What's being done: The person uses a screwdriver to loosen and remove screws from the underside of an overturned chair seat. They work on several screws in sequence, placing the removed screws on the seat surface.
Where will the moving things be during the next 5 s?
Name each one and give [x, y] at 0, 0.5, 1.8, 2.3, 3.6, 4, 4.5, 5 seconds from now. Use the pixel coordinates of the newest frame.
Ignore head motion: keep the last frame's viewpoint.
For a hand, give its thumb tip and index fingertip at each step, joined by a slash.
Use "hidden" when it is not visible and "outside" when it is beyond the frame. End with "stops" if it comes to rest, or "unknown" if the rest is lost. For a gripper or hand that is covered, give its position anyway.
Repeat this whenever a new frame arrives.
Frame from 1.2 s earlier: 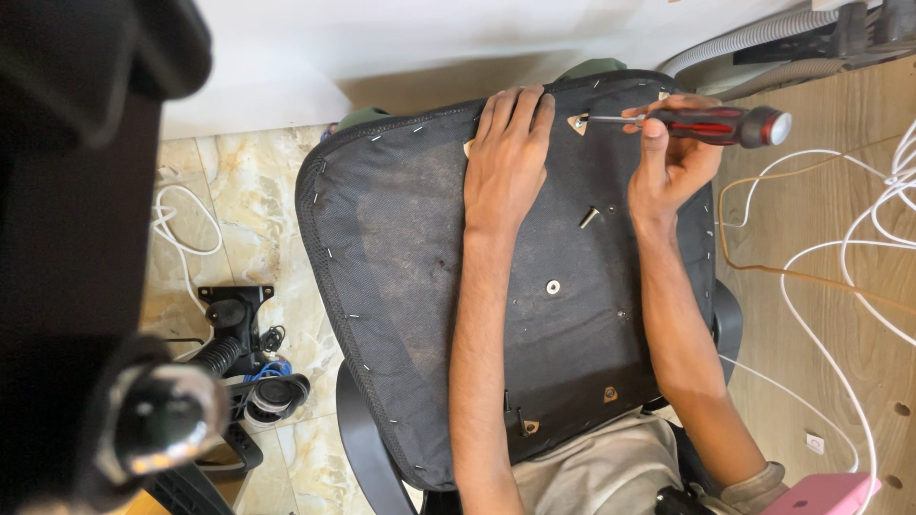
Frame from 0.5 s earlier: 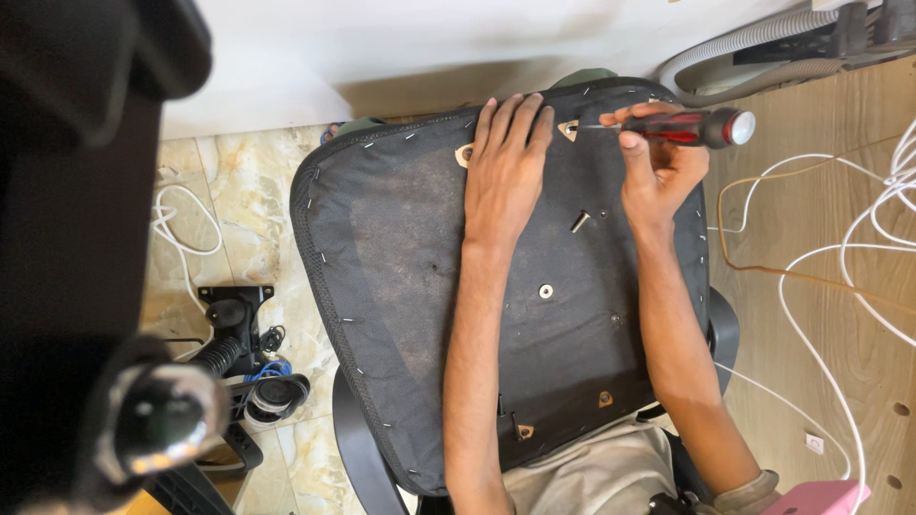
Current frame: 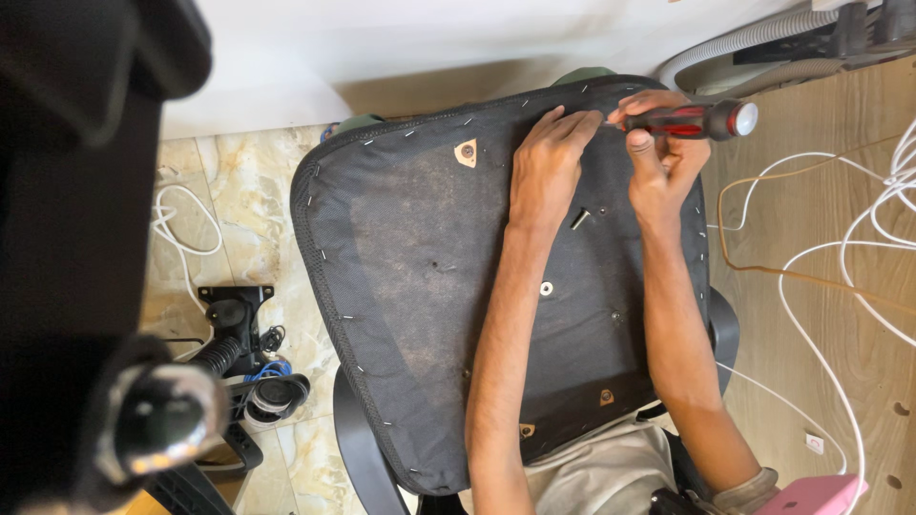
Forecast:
red and black screwdriver: [687, 122] [700, 124] [706, 159] [699, 175] [732, 147] [761, 144] [735, 163] [715, 173]
black fabric chair seat: [508, 282] [513, 286] [520, 289] [520, 292] [525, 293] [518, 284] stops
left hand: [571, 140]/[594, 110] [582, 142]/[603, 116] [610, 156]/[635, 121] [611, 161]/[632, 138] [605, 161]/[625, 135] [763, 381]/[730, 367] [746, 444]/[724, 429] [741, 464]/[726, 451]
right hand: [632, 133]/[636, 111] [651, 134]/[685, 77] [842, 151]/[768, 185] [794, 159]/[747, 199] [667, 145]/[666, 134] [707, 138]/[691, 133] [683, 153]/[672, 145] [666, 158]/[662, 149]

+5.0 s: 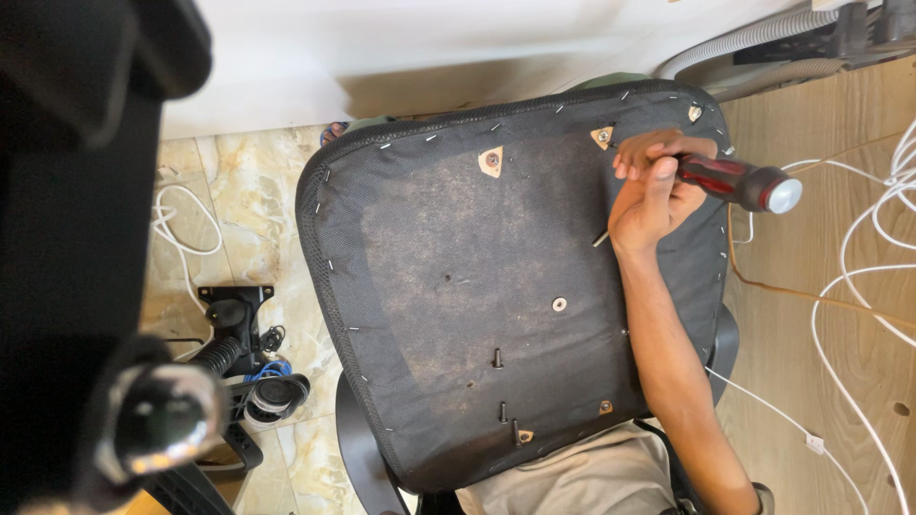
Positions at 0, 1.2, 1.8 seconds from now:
red and black screwdriver: [716, 176] [741, 163] [746, 155]
left hand: [740, 469]/[725, 455] [617, 169]/[629, 133] [613, 161]/[628, 135]
right hand: [667, 161]/[662, 152] [687, 171]/[662, 125] [684, 170]/[675, 105]

